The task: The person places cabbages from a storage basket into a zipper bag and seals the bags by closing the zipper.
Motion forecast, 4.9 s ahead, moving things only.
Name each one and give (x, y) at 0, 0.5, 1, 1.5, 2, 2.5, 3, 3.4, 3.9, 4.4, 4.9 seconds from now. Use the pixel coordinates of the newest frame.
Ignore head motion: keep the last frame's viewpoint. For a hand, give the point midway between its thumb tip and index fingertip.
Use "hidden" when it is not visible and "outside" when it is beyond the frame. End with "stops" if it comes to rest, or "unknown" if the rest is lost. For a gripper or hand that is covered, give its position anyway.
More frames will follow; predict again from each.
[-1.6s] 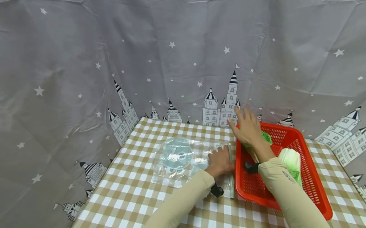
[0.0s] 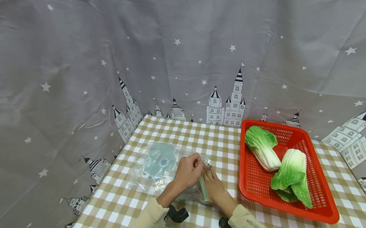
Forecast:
napa cabbage with loose leaves: (292, 175) (292, 175) (292, 175) (290, 172) (290, 171) (289, 168) (271, 159) (243, 163) (217, 171) (208, 174) (203, 178)
left hand: (194, 165) (193, 160) (194, 159) (194, 159) (195, 160) (193, 160) (192, 159) (192, 159) (191, 159) (189, 159) (192, 161)
right hand: (194, 180) (194, 176) (231, 156) (275, 155) (278, 164) (283, 162) (267, 155) (240, 161) (214, 171) (204, 175) (198, 170)

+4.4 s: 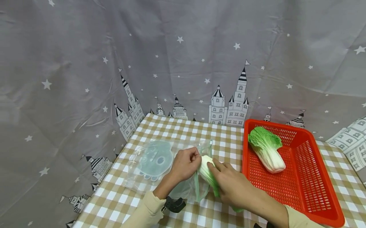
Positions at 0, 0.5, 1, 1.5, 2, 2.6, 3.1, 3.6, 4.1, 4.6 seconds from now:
clear zipper bag with green seal: (170, 169) (172, 170) (173, 167) (174, 163) (174, 165) (172, 166) (171, 166) (177, 163) (192, 144) (196, 138)
napa cabbage with loose leaves: (213, 177) (209, 181) (206, 181) (202, 177) (197, 174) (197, 173) (194, 174) (193, 168) (194, 151) (188, 152)
left hand: (191, 159) (195, 161) (196, 162) (199, 164) (200, 165) (190, 157) (187, 152) (181, 144) (171, 119) (168, 107)
right hand: (206, 175) (201, 170) (197, 171) (200, 171) (197, 169) (208, 158) (201, 174) (207, 164) (217, 133) (224, 116)

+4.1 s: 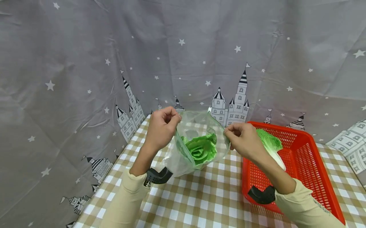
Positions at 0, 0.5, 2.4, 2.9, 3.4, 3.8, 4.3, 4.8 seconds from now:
clear zipper bag with green seal: (193, 146) (197, 139) (224, 154) (226, 156) (225, 156) (225, 156) (223, 156) (222, 155)
napa cabbage with loose leaves: (196, 152) (190, 152) (214, 159) stops
napa cabbage with crinkled leaves: (270, 148) (270, 148) hidden (273, 154) (284, 129) (277, 119) (269, 119) (262, 122)
left hand: (172, 120) (170, 109) (227, 125) (228, 128) (227, 129) (224, 127) (222, 128) (219, 126)
right hand: (218, 134) (225, 118) unknown

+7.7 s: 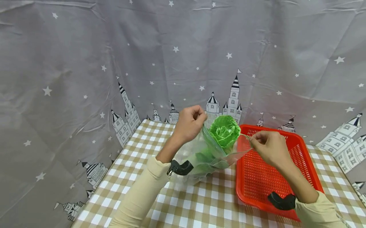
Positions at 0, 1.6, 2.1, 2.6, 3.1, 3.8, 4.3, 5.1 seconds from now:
clear zipper bag with green seal: (209, 152) (203, 148) (203, 148) (212, 136) (216, 139) (210, 139) (211, 139) (212, 145)
napa cabbage with loose leaves: (201, 163) (197, 163) (197, 163) (207, 151) (209, 152) (204, 152) (204, 151) (205, 156)
napa cabbage with crinkled leaves: (222, 139) (205, 132) (203, 136) (226, 126) (228, 134) (214, 133) (217, 129) (217, 144)
left hand: (197, 118) (176, 116) (193, 100) (180, 97) (182, 109) (174, 109) (170, 106) (179, 115)
right hand: (244, 140) (196, 154) (202, 157) (251, 123) (246, 118) (239, 120) (247, 120) (204, 116)

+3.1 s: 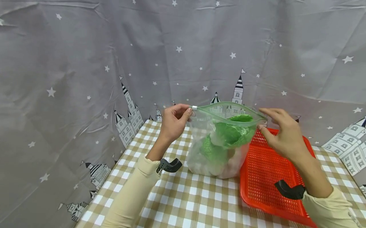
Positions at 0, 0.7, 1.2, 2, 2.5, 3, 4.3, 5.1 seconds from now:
clear zipper bag with green seal: (220, 141) (214, 140) (215, 140) (216, 147) (218, 147) (216, 148) (216, 149) (211, 146)
napa cabbage with loose leaves: (213, 154) (208, 153) (208, 152) (209, 157) (209, 158) (205, 158) (204, 158) (201, 158)
napa cabbage with crinkled leaves: (232, 135) (218, 134) (221, 130) (222, 145) (220, 149) (217, 152) (218, 151) (215, 147)
left hand: (186, 110) (177, 109) (174, 107) (182, 116) (185, 118) (184, 119) (184, 117) (177, 116)
right hand: (251, 119) (244, 121) (251, 121) (208, 118) (187, 117) (186, 120) (198, 122) (211, 126)

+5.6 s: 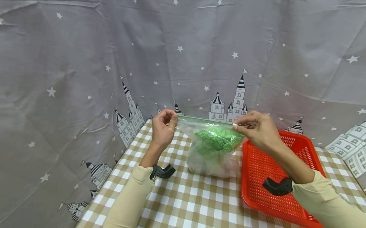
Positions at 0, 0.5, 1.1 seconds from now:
clear zipper bag with green seal: (213, 146) (215, 148) (206, 149)
napa cabbage with crinkled leaves: (218, 142) (221, 146) (212, 152)
left hand: (170, 116) (171, 118) (151, 119)
right hand: (226, 127) (231, 130) (252, 139)

